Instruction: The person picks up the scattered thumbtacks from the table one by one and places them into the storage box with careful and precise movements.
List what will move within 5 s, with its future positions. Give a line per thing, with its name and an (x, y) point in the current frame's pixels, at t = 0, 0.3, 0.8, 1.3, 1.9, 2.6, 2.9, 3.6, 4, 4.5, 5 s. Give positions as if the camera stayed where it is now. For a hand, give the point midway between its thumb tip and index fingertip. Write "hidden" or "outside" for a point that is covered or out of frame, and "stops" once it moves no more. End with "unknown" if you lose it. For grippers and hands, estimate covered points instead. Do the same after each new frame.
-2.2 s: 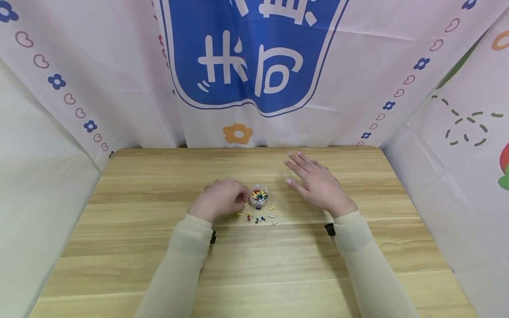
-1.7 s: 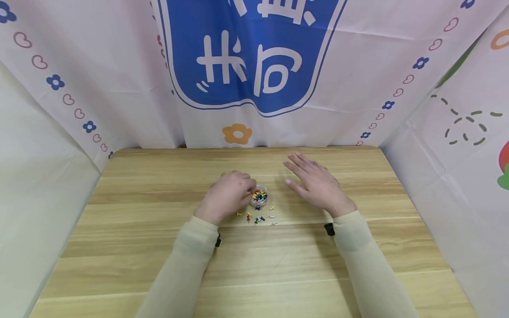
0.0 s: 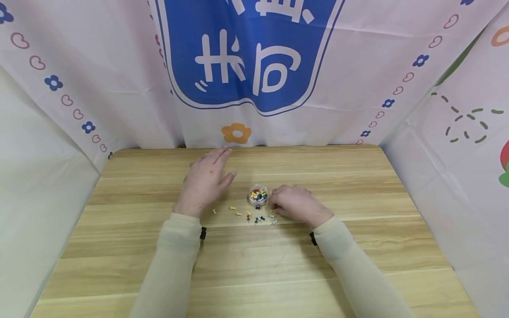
yellow thumbtack: (272, 208) (272, 206) (268, 194) (264, 190) hidden hidden hidden hidden hidden hidden hidden
white thumbtack: (272, 216) (272, 216) (272, 216) (272, 216) (272, 216) (271, 215) (271, 214) (263, 193) hidden hidden hidden
right hand: (267, 211) (266, 207) (262, 196) (259, 191) (263, 205) (265, 215) (264, 213) (257, 194) (258, 188) (262, 181) (268, 186)

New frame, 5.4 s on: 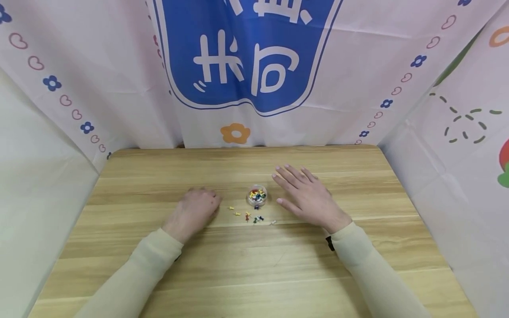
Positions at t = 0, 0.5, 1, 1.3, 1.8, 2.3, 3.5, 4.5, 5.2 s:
yellow thumbtack: (231, 208) (231, 208) (231, 208) (231, 208) hidden hidden (234, 208) (245, 191) (257, 189)
left hand: (206, 207) (207, 204) (219, 195) (229, 191) (247, 194) (246, 193) (225, 206) (239, 193) (251, 190)

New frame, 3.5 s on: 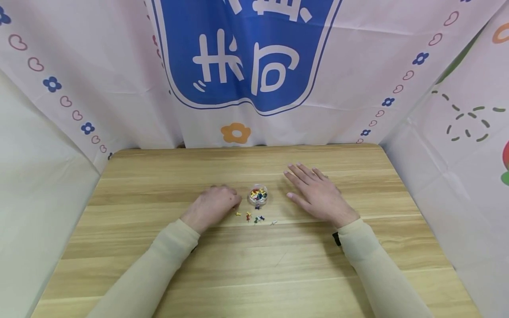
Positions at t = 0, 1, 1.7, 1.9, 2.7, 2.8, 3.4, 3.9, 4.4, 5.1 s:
yellow thumbtack: (235, 208) (245, 191) (257, 189) (256, 190) hidden hidden hidden hidden hidden hidden
left hand: (226, 206) (240, 193) (252, 190) (250, 190) (224, 189) (221, 191) (201, 201) (194, 207) (197, 207) (214, 199)

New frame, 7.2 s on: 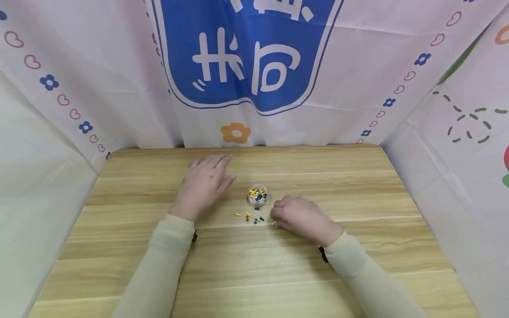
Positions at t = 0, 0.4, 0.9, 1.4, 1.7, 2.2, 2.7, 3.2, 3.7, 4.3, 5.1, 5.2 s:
dark blue thumbtack: (262, 219) (262, 219) (262, 219) (262, 219) (262, 219) (262, 219) (262, 219) (262, 219) (261, 219) (262, 217) (261, 196) (261, 193)
right hand: (267, 221) (267, 226) (265, 218) (256, 196) (253, 190) (251, 191) (250, 205) (254, 214) (256, 217) (255, 214) (254, 195) (254, 193)

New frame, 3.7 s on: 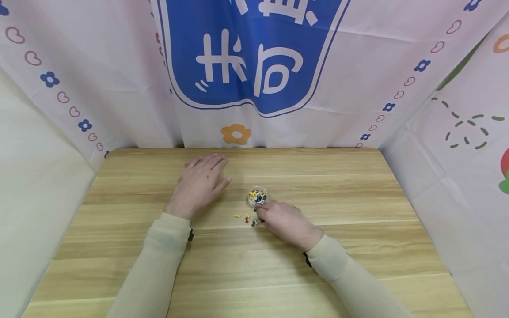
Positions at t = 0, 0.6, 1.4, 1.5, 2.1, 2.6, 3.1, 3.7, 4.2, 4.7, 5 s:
dark blue thumbtack: (261, 221) (262, 218) (261, 197) (262, 194) hidden hidden hidden hidden hidden hidden hidden
left hand: (222, 169) (225, 170) (230, 172) (230, 172) (231, 175) (230, 202) (231, 214) (233, 206) (244, 197) (250, 195) (249, 198)
right hand: (256, 219) (255, 215) (254, 197) (254, 194) (253, 191) (260, 181) (262, 180) (264, 178) (267, 176) (269, 174) (271, 174)

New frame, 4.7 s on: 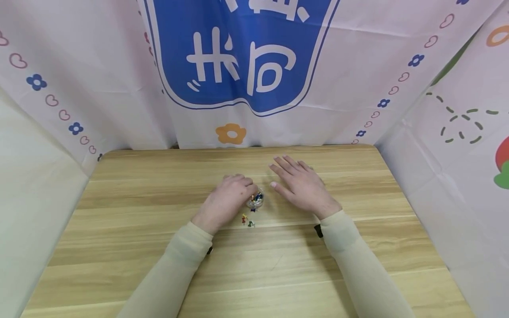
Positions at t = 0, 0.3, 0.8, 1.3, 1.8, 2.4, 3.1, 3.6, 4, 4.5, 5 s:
left hand: (245, 196) (245, 198) (240, 216) (236, 219) (232, 215) (233, 211) (241, 198) (239, 193) (232, 180) (218, 167) unknown

